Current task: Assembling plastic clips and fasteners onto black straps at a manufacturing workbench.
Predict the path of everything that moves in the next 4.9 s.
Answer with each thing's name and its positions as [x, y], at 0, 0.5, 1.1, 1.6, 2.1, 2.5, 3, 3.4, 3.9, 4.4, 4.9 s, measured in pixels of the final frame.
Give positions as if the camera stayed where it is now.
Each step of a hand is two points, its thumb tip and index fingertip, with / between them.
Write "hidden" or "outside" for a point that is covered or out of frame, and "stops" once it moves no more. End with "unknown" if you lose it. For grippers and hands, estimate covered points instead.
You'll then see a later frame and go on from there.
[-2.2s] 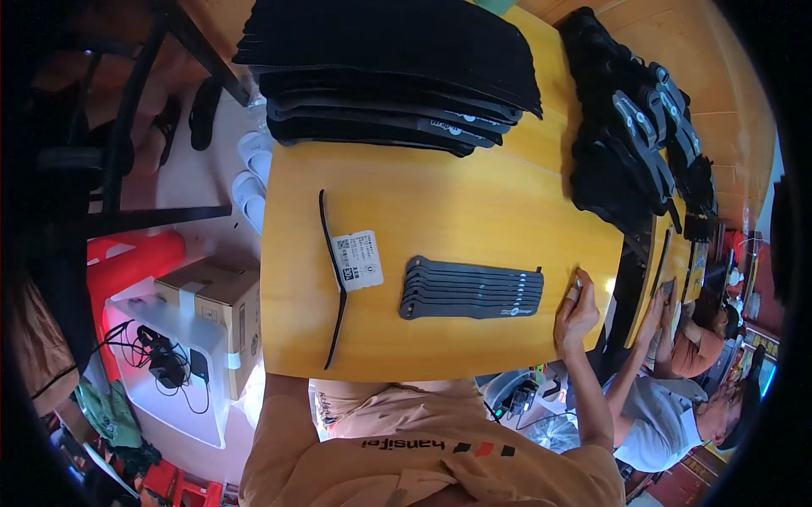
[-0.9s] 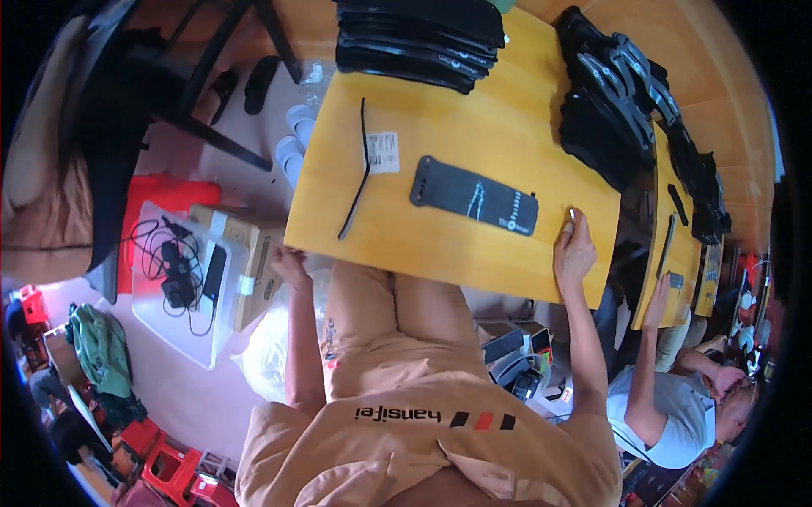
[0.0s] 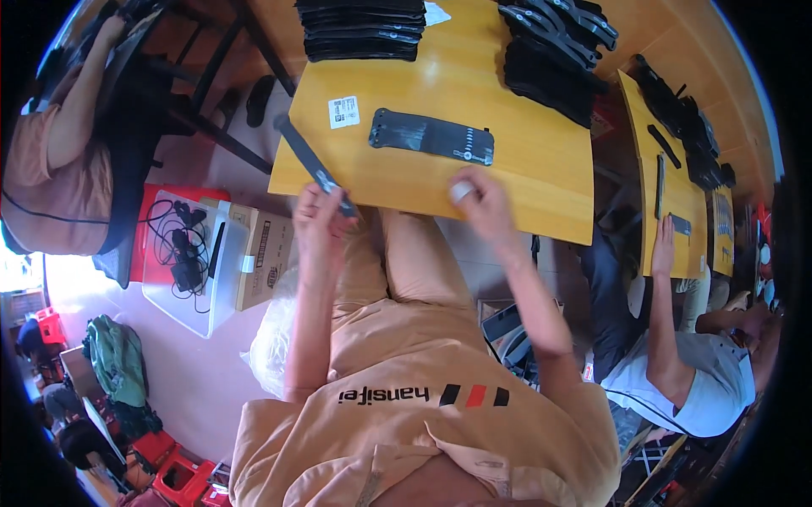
black strap with white logo: [308, 160] [351, 193] [334, 184] [339, 166] [339, 164] [331, 170] [327, 209] [327, 214] [340, 186] [342, 184] [344, 179]
black strap with white logo: [308, 160] [351, 193] [334, 184] [339, 166] [339, 164] [331, 170] [327, 209] [327, 214] [340, 186] [342, 184] [344, 179]
yellow-handled awl: [492, 190] [426, 252] [428, 243] [438, 243] [452, 261] [453, 259] [450, 268] [444, 273] [457, 273] [446, 271] [454, 275]
left hand: [332, 187]/[330, 185] [384, 218]/[391, 210] [374, 199]/[386, 194] [403, 194]/[406, 192] [408, 195]/[409, 187] [415, 200]/[412, 185] [420, 214]/[417, 195] [419, 217]/[416, 201] [396, 208]/[406, 200] [399, 209]/[407, 200] [414, 217]/[414, 206]
right hand: [459, 190]/[456, 185] [405, 230]/[402, 235] [431, 240]/[413, 204] [446, 239]/[425, 196] [441, 238]/[431, 193] [442, 235]/[432, 197] [442, 239]/[432, 202] [439, 242]/[429, 208] [445, 241]/[436, 203] [437, 251]/[424, 210] [439, 251]/[425, 220]

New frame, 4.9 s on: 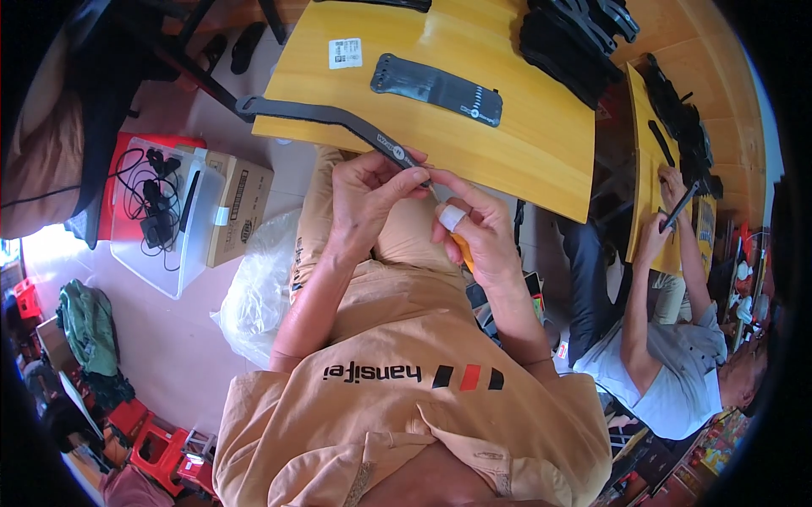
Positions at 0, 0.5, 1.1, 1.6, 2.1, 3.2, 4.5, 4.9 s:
black strap with white logo: [345, 119] [346, 118] [353, 119] [358, 120] [355, 126] [328, 173] [361, 118] [367, 119]
black strap with white logo: [345, 119] [346, 118] [353, 119] [358, 120] [355, 126] [328, 173] [361, 118] [367, 119]
yellow-handled awl: [457, 236] [450, 228] [453, 234] [454, 240] [457, 238] [444, 217] [435, 207] [440, 216]
left hand: [420, 168]/[420, 157] [416, 170]/[417, 160] [416, 168]/[416, 163] [420, 174]/[418, 171] [414, 169]/[418, 169] [425, 186]/[419, 172] [413, 176]/[406, 184] [419, 189]/[405, 191]

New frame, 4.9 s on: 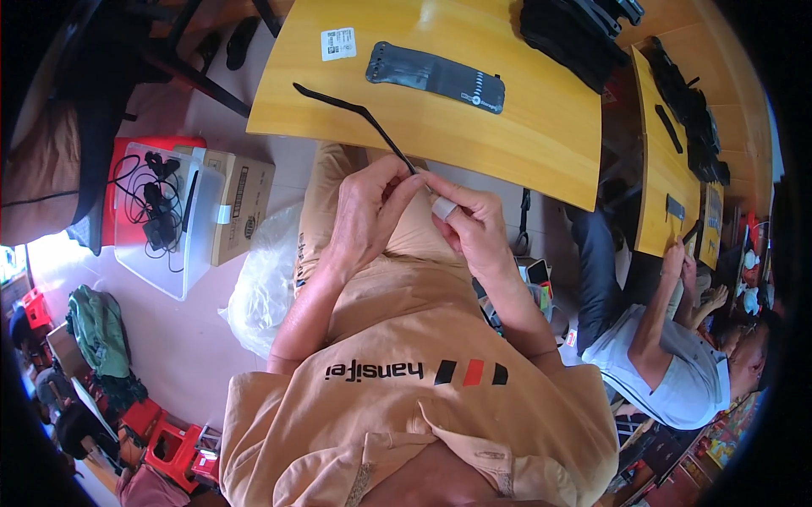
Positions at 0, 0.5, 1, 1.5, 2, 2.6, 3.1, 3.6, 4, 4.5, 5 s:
black strap with white logo: [363, 112] [358, 119] [383, 126] [380, 134] [417, 163] [396, 181] [295, 175] [150, 128] [277, 65] [281, 74] [281, 74]
black strap with white logo: [363, 112] [358, 119] [383, 126] [380, 134] [416, 163] [395, 181] [460, 175] [550, 225] [507, 228] [495, 210] [409, 240]
yellow-handled awl: [443, 209] [456, 241] [454, 242] [450, 243] [449, 236] [447, 227] [529, 237] [563, 255] [550, 249] [536, 265] [458, 292]
left hand: [420, 182]/[405, 185] [415, 191]/[401, 193] [410, 186]/[394, 194] [400, 178]/[394, 196] [411, 211]/[401, 233] [434, 206]/[415, 227] [202, 180]/[205, 201] [133, 146]/[152, 137] [258, 101]/[272, 100] [275, 135]/[284, 146] [422, 213]/[444, 249]
right hand: [436, 202]/[422, 173] [441, 211]/[422, 186] [433, 213]/[415, 186] [433, 209]/[412, 191] [424, 232]/[424, 239] [440, 202]/[438, 222] [556, 177]/[544, 190] [587, 213]/[585, 235] [561, 218]/[560, 237] [532, 235]/[540, 247] [466, 294]/[475, 287]

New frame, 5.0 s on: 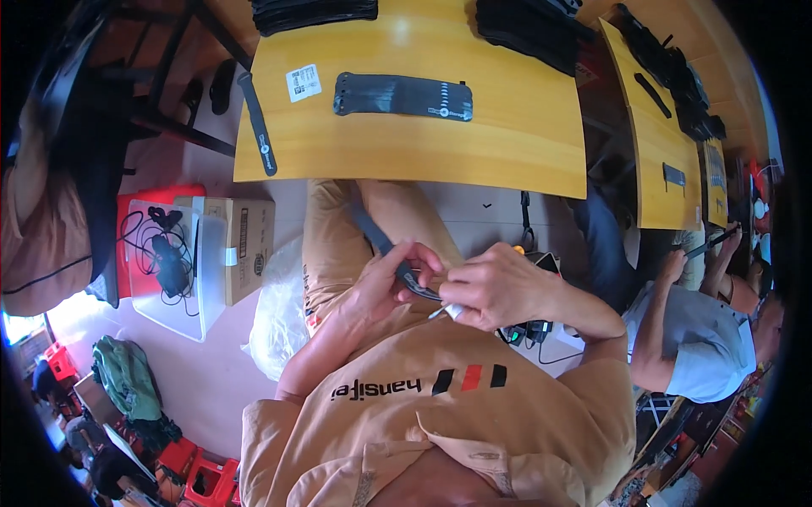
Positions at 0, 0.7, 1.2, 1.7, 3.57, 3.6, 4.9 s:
black strap with white logo: [397, 262] [385, 196] [395, 133] [401, 117] stops
yellow-handled awl: [450, 305] [491, 221] [501, 166] [496, 134] [493, 127] [493, 128] [491, 118]
left hand: [407, 234]/[434, 265] [350, 184]/[371, 183] [328, 127]/[334, 120] [338, 111]/[336, 110] [339, 110]/[334, 111] [339, 110]/[334, 111] [339, 103]/[331, 105]
right hand: [459, 306]/[466, 299] [466, 197]/[465, 201] [474, 145]/[471, 143] [472, 131]/[472, 128] [471, 128]/[473, 125] [471, 128]/[473, 125] [476, 123]/[478, 122]

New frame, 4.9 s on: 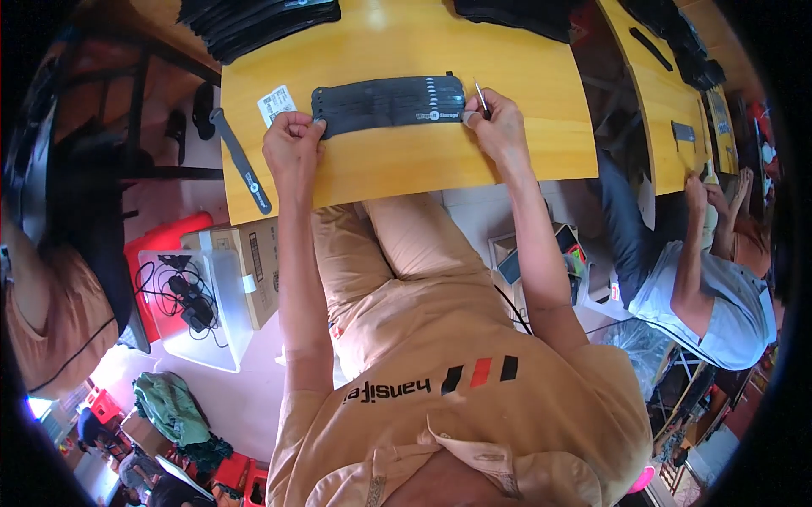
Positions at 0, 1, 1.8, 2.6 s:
black strap with white logo: [239, 158] [247, 137] [303, 228] [377, 162]
yellow-handled awl: [485, 106] [514, 46] stops
left hand: [319, 121]/[311, 124] [262, 165]/[248, 177] [278, 209]/[272, 183] [292, 176]/[294, 165]
right hand: [469, 113]/[471, 112] [500, 99]/[492, 78] [370, 210]/[359, 205] [461, 148]/[454, 136]

